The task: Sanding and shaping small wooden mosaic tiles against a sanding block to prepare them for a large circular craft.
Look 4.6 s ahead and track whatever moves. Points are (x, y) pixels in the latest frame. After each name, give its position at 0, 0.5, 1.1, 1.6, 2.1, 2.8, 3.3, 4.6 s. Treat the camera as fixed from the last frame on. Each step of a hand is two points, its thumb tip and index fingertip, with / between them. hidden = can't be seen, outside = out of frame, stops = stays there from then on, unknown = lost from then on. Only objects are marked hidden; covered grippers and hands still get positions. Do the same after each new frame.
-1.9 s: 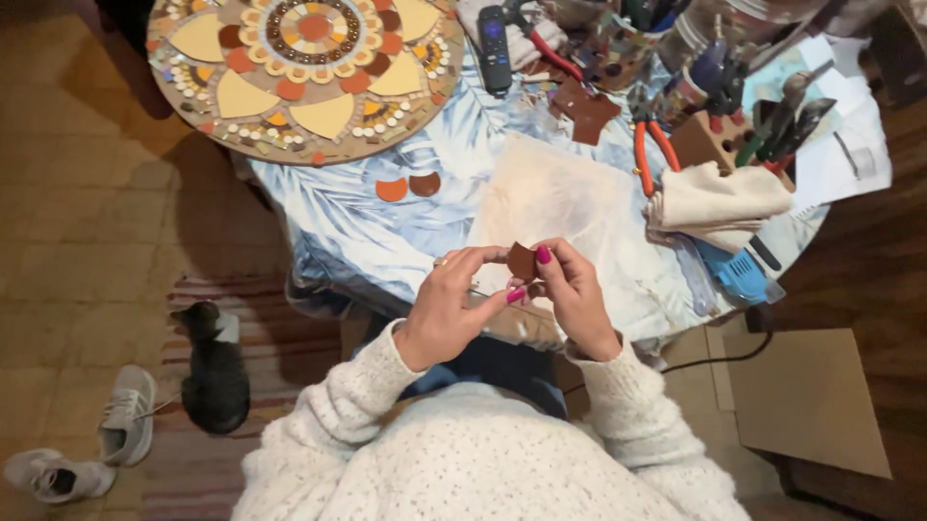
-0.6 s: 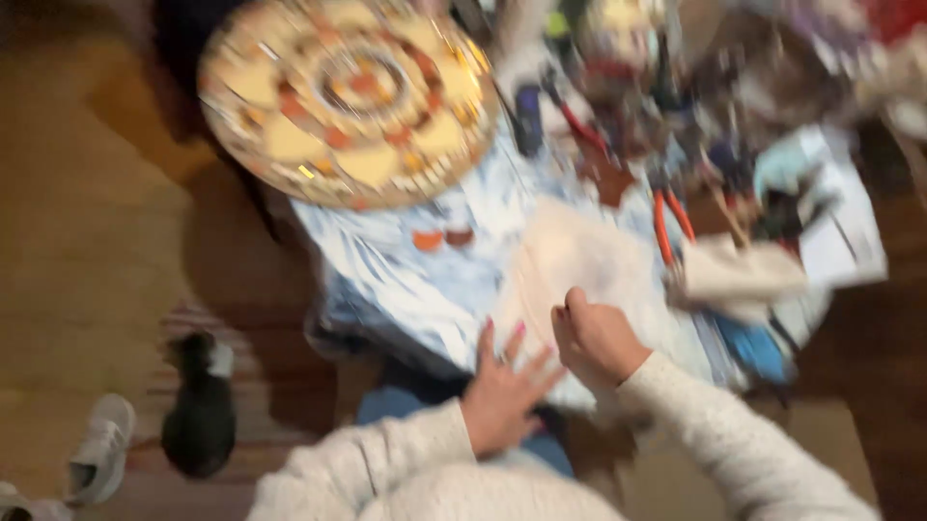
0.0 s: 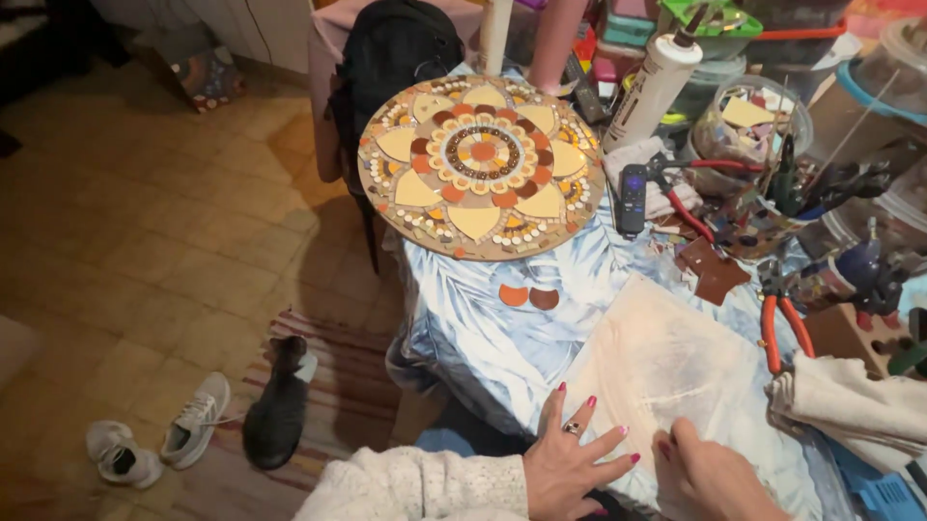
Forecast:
small brown fan-shaped tile: (662, 443) (629, 388) (619, 333) (623, 369) (679, 437) (628, 384) (663, 460) (649, 430)
right hand: (661, 451)/(682, 449) (631, 388)/(647, 388) (619, 326)/(636, 329) (620, 363)/(637, 367) (695, 447)/(701, 426) (626, 382)/(645, 385) (675, 474)/(684, 455) (651, 442)/(667, 428)

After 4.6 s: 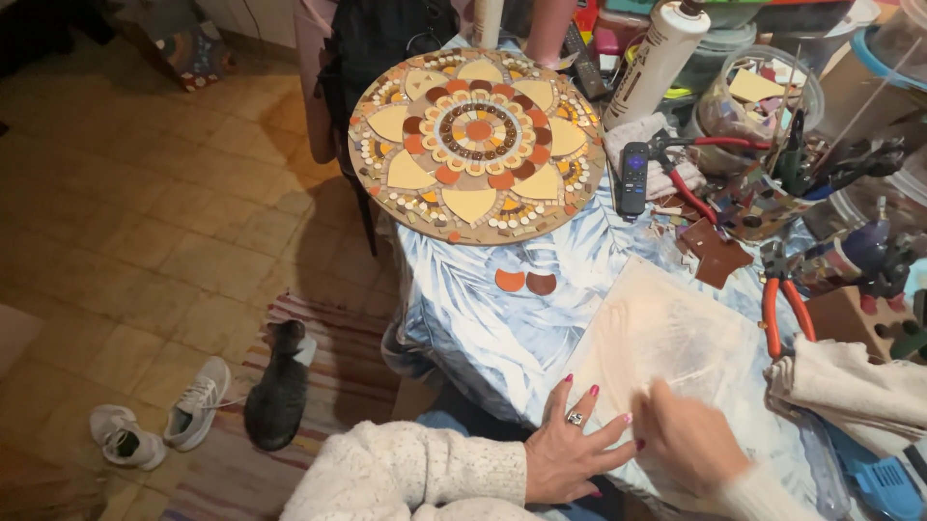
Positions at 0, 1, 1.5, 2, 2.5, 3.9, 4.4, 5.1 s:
small brown fan-shaped tile: (642, 405) (700, 427) (706, 406) (694, 437) (622, 345) (661, 447) (639, 441) (627, 434)
left hand: (589, 497)/(636, 448) (599, 505)/(646, 450) (611, 514)/(652, 457) (610, 517)/(652, 466) (609, 517)/(647, 464) (605, 497)/(637, 463) (595, 501)/(634, 472) (606, 511)/(643, 474)
right hand: (644, 418)/(660, 404) (703, 422)/(719, 422) (723, 391)/(713, 401) (703, 435)/(705, 435) (621, 342)/(636, 343) (680, 468)/(675, 444) (648, 454)/(661, 438) (645, 449)/(640, 435)

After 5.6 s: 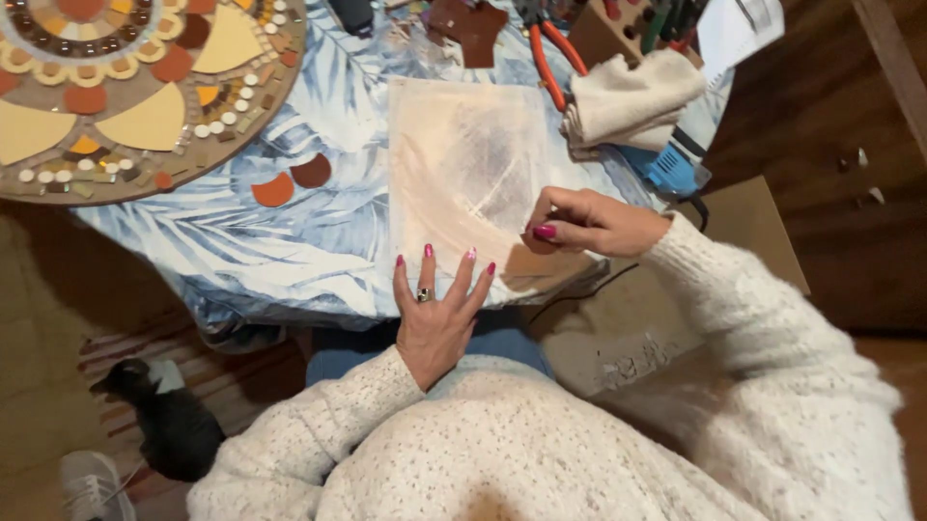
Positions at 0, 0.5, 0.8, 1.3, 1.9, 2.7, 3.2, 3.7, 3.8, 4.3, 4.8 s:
small brown fan-shaped tile: (537, 240) (477, 241) (403, 162) (519, 203) (483, 228) (470, 244) (469, 232) (472, 226) (473, 227) (475, 227) (478, 216)
left hand: (473, 318)/(490, 265) (477, 315)/(489, 268) (470, 314)/(492, 269) (495, 302)/(477, 238) (472, 234)/(474, 218) (432, 211)/(449, 211) (449, 234)/(438, 204) outside outside outside outside
right hand: (546, 233)/(541, 238) (479, 250)/(493, 236) (400, 161)/(416, 147) (527, 221)/(523, 210) (497, 225)/(491, 219) (484, 237)/(480, 232) (482, 226)/(481, 226) (486, 221)/(487, 223) (486, 221)/(487, 224) (485, 221)/(486, 224) (489, 224)/(488, 216)

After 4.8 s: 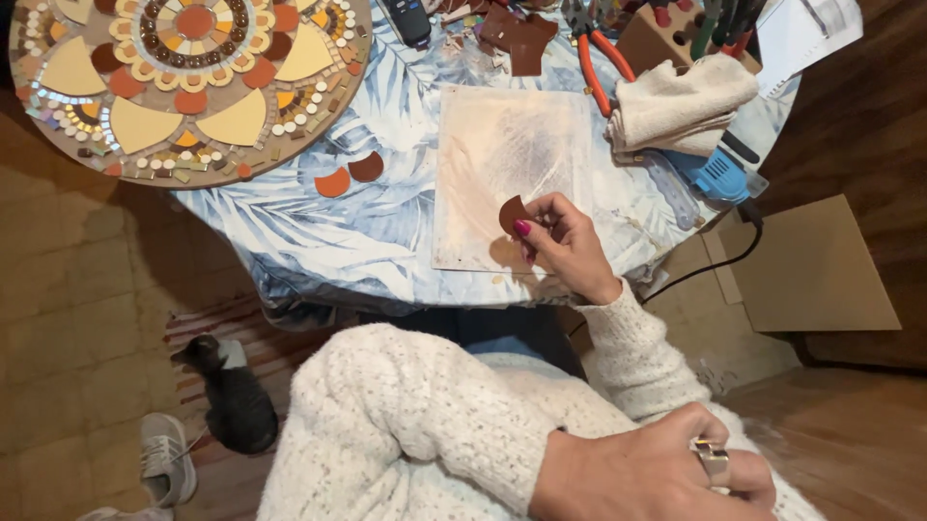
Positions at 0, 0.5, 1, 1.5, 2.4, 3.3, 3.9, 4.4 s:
small brown fan-shaped tile: (513, 217) (555, 239) (474, 176) (479, 192) (458, 159) (510, 227) (532, 221) (533, 225)
left hand: outside (522, 334)/(522, 263) (506, 338)/(517, 268) (504, 339)/(515, 268) (502, 337)/(513, 268) (503, 337)/(513, 268) (546, 264)/(507, 197) (532, 260)/(523, 203)
right hand: (523, 225)/(523, 218) (568, 250)/(560, 236) (475, 182)/(482, 179) (483, 204)/(487, 199) (460, 176)/(467, 167) (516, 239)/(524, 235) (545, 226)/(549, 223) (541, 232)/(534, 209)

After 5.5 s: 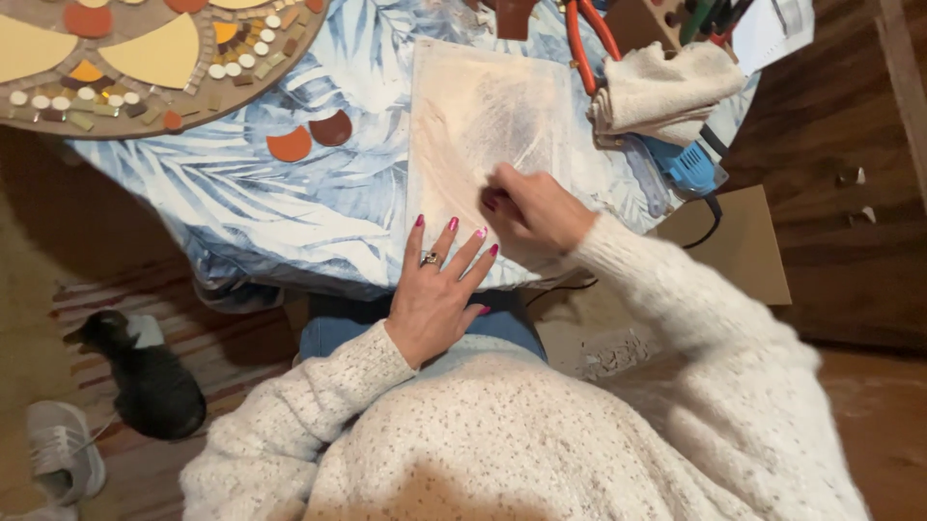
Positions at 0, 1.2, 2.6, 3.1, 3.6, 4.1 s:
small brown fan-shaped tile: (492, 197) (435, 158) (435, 132) (506, 231) (494, 223) (417, 128)
left hand: (481, 311)/(491, 253) (462, 315)/(478, 258) (480, 319)/(495, 259) stops
right hand: (498, 209)/(493, 187) (438, 153)/(444, 136) (435, 136)/(452, 122) (506, 239)/(520, 226) (495, 229)/(514, 219) (415, 132)/(431, 120)

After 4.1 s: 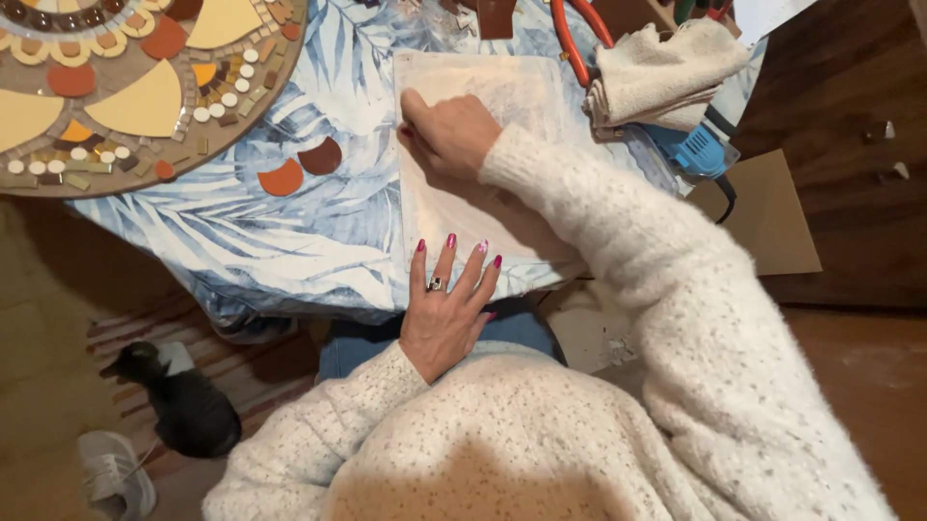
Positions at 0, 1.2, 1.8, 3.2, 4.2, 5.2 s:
small brown fan-shaped tile: (406, 132) (567, 224) (550, 230) (458, 191) (550, 239) (516, 220)
left hand: (486, 319)/(495, 262) (483, 314)/(493, 263) (480, 318)/(493, 262) (475, 305)/(490, 266) (480, 306)/(494, 266) (486, 281)/(475, 236)
right hand: (405, 137)/(419, 121) (578, 231)/(586, 210) (557, 224)/(555, 212) (451, 190)/(469, 181) (553, 245)/(564, 230) (529, 206)/(518, 203)

